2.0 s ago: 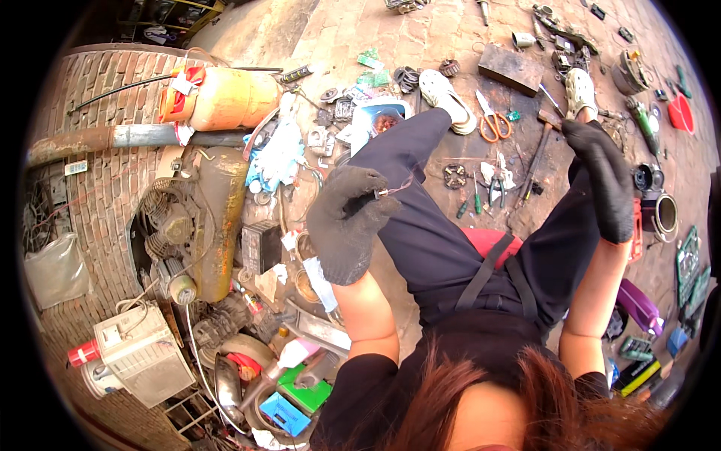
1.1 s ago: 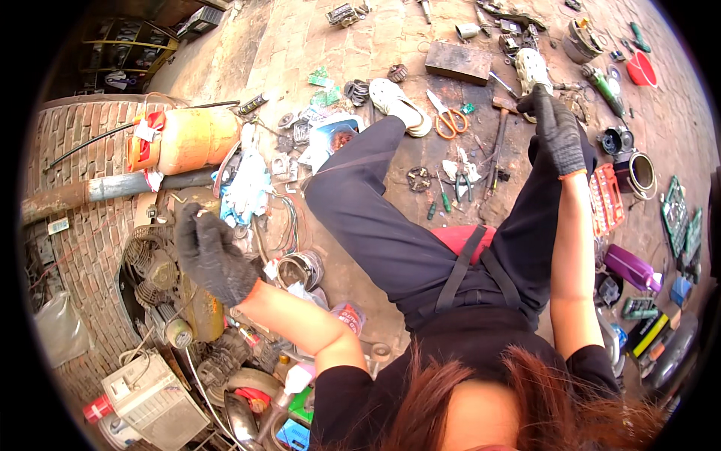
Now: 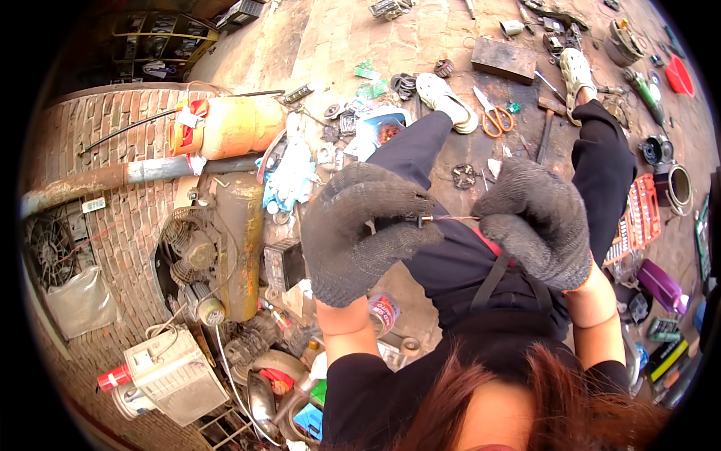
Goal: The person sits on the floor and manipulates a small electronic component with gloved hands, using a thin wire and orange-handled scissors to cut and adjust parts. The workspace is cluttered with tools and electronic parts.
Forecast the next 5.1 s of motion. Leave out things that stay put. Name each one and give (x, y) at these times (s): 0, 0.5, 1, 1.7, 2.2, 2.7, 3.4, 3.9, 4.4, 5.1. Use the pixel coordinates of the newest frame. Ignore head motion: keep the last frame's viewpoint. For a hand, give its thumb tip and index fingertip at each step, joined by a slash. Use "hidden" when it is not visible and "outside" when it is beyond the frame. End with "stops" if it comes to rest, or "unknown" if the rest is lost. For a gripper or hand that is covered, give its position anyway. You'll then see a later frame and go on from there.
small black coil bobbin: (424, 220) (379, 197) (329, 187) (331, 212) (387, 210) (386, 211) (359, 201) (392, 213) (396, 207) hidden
thin copper wire: (453, 218) (469, 191) (469, 149) (394, 188) (405, 206) (415, 193) (464, 165) (411, 202) (436, 192) (377, 109)
left hand: (429, 240)/(412, 212) (398, 212)/(370, 186) (354, 202)/(319, 178) (354, 222)/(317, 204) (400, 222)/(373, 199) (404, 221)/(373, 201) (382, 215)/(345, 195) (405, 225)/(379, 203) (406, 217)/(384, 195) (230, 134)/(227, 122)
right hand: (486, 229)/(488, 210) (566, 191)/(562, 179) (620, 133)/(613, 120) (586, 99)/(587, 66) (427, 225)/(416, 194) (453, 191)/(452, 174) (571, 143)/(566, 133) (572, 130)/(551, 74) (486, 187)/(486, 177) (538, 118)/(531, 115)

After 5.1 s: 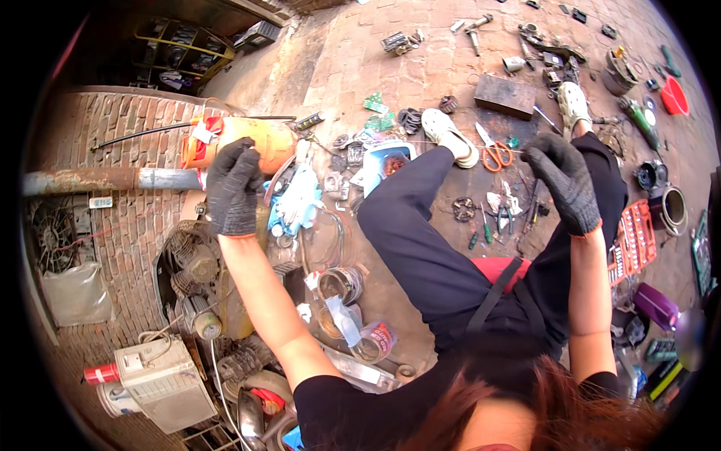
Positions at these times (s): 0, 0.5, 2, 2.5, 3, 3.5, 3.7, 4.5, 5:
thin copper wire: (389, 142) hidden (439, 225) (442, 235) (450, 225) (439, 225) (446, 224) hidden hidden
left hand: (252, 153)/(250, 141) (242, 126)/(240, 115) (422, 254)/(415, 226) (423, 242)/(416, 216) (423, 246)/(408, 221) (423, 246)/(414, 219) (418, 245)/(418, 214) (422, 253)/(420, 217) (423, 261)/(410, 225)
right hand: (531, 152)/(526, 150) (560, 126)/(530, 138) (459, 219)/(454, 201) (460, 251)/(461, 226) (475, 245)/(477, 213) (450, 253)/(444, 201) (442, 240)/(440, 207) (444, 243)/(441, 223) (445, 248)/(435, 224)

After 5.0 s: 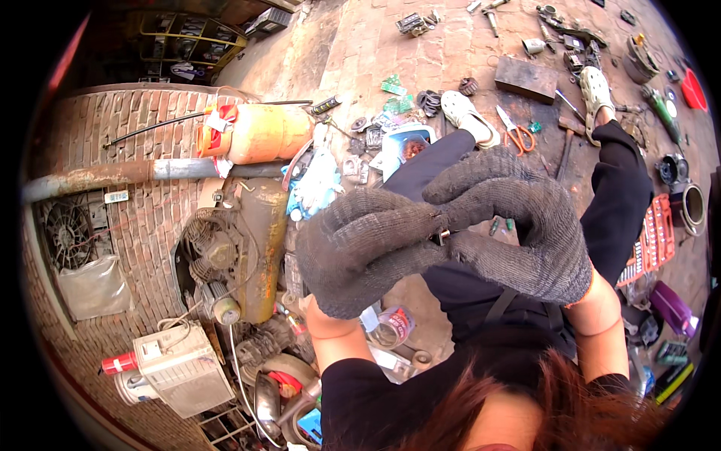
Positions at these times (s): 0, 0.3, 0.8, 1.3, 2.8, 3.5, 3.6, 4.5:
small black coil bobbin: (443, 236) (438, 242) (436, 234) (434, 246) (393, 210) (351, 199) (346, 200) (385, 204)
thin copper wire: hidden (452, 233) (447, 239) (454, 241) (450, 204) (458, 164) (454, 164) (434, 201)
left hand: (439, 258)/(426, 221) (436, 255)/(428, 219) (434, 249)/(419, 218) (437, 262)/(426, 230) (409, 232)/(384, 205) (369, 216)/(346, 190) (365, 218)/(341, 191) (397, 220)/(384, 194)
right hand: (462, 246)/(452, 221) (471, 231)/(469, 219) (472, 247)/(476, 234) (477, 238)/(482, 229) (579, 183)/(542, 134) (616, 118)/(602, 98) (611, 116)/(599, 99) (546, 145)/(538, 132)

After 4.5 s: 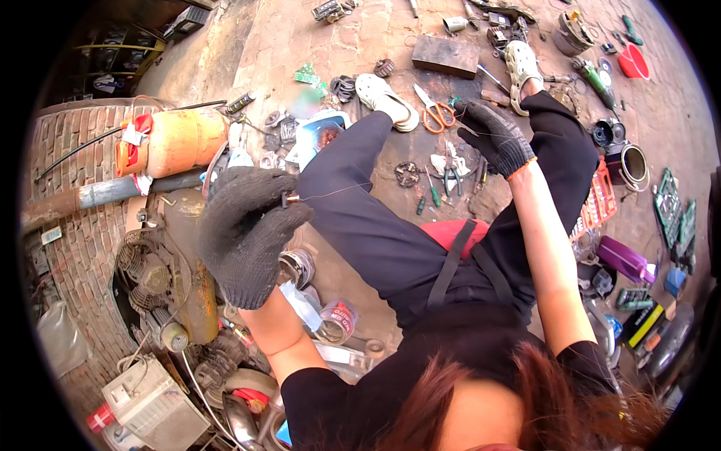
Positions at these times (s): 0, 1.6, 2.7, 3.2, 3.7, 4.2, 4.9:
small black coil bobbin: (290, 200) (328, 193) (366, 222) (312, 207) (288, 207) (329, 221) (251, 206)
thin copper wire: (349, 188) hidden (385, 226) (460, 171) hidden hidden hidden
left hand: (306, 216)/(287, 189) (328, 212)/(319, 187) (374, 243)/(344, 212) (330, 220)/(296, 199) (307, 217)/(273, 201) (334, 240)/(308, 219) (267, 215)/(238, 202)
right hand: (470, 116)/(460, 104) (511, 94)/(490, 65) (417, 246)/(415, 216) (590, 137)/(570, 104) (643, 81)/(633, 67) (417, 169)/(397, 101) (535, 85)/(526, 81)

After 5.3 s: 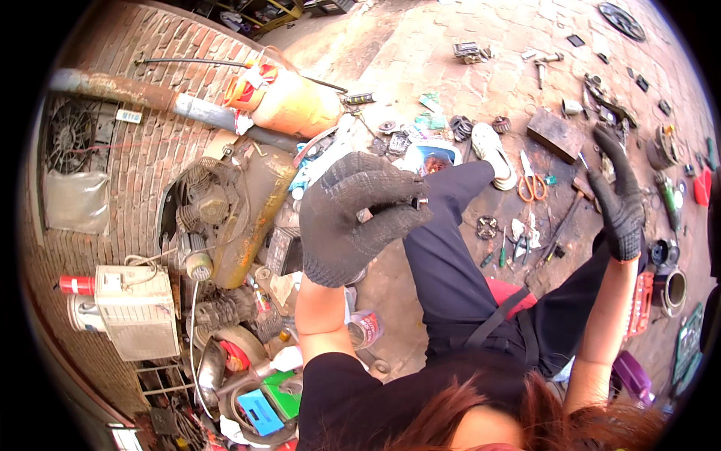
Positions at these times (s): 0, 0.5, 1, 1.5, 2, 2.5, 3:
small black coil bobbin: (420, 203) (465, 218) (472, 219) (456, 215) (456, 215) (456, 215) (435, 194)
left hand: (421, 218)/(418, 190) (459, 236)/(462, 209) (462, 243)/(462, 212) (452, 228)/(452, 198) (449, 230)/(453, 203) (452, 230)/(454, 200) (431, 216)/(426, 182)
right hand: (590, 173)/(599, 137) (513, 210)/(513, 197) (556, 184)/(555, 142) (534, 190)/(536, 189) (557, 183)/(562, 152) (500, 212)/(493, 200) (574, 196)/(583, 198)

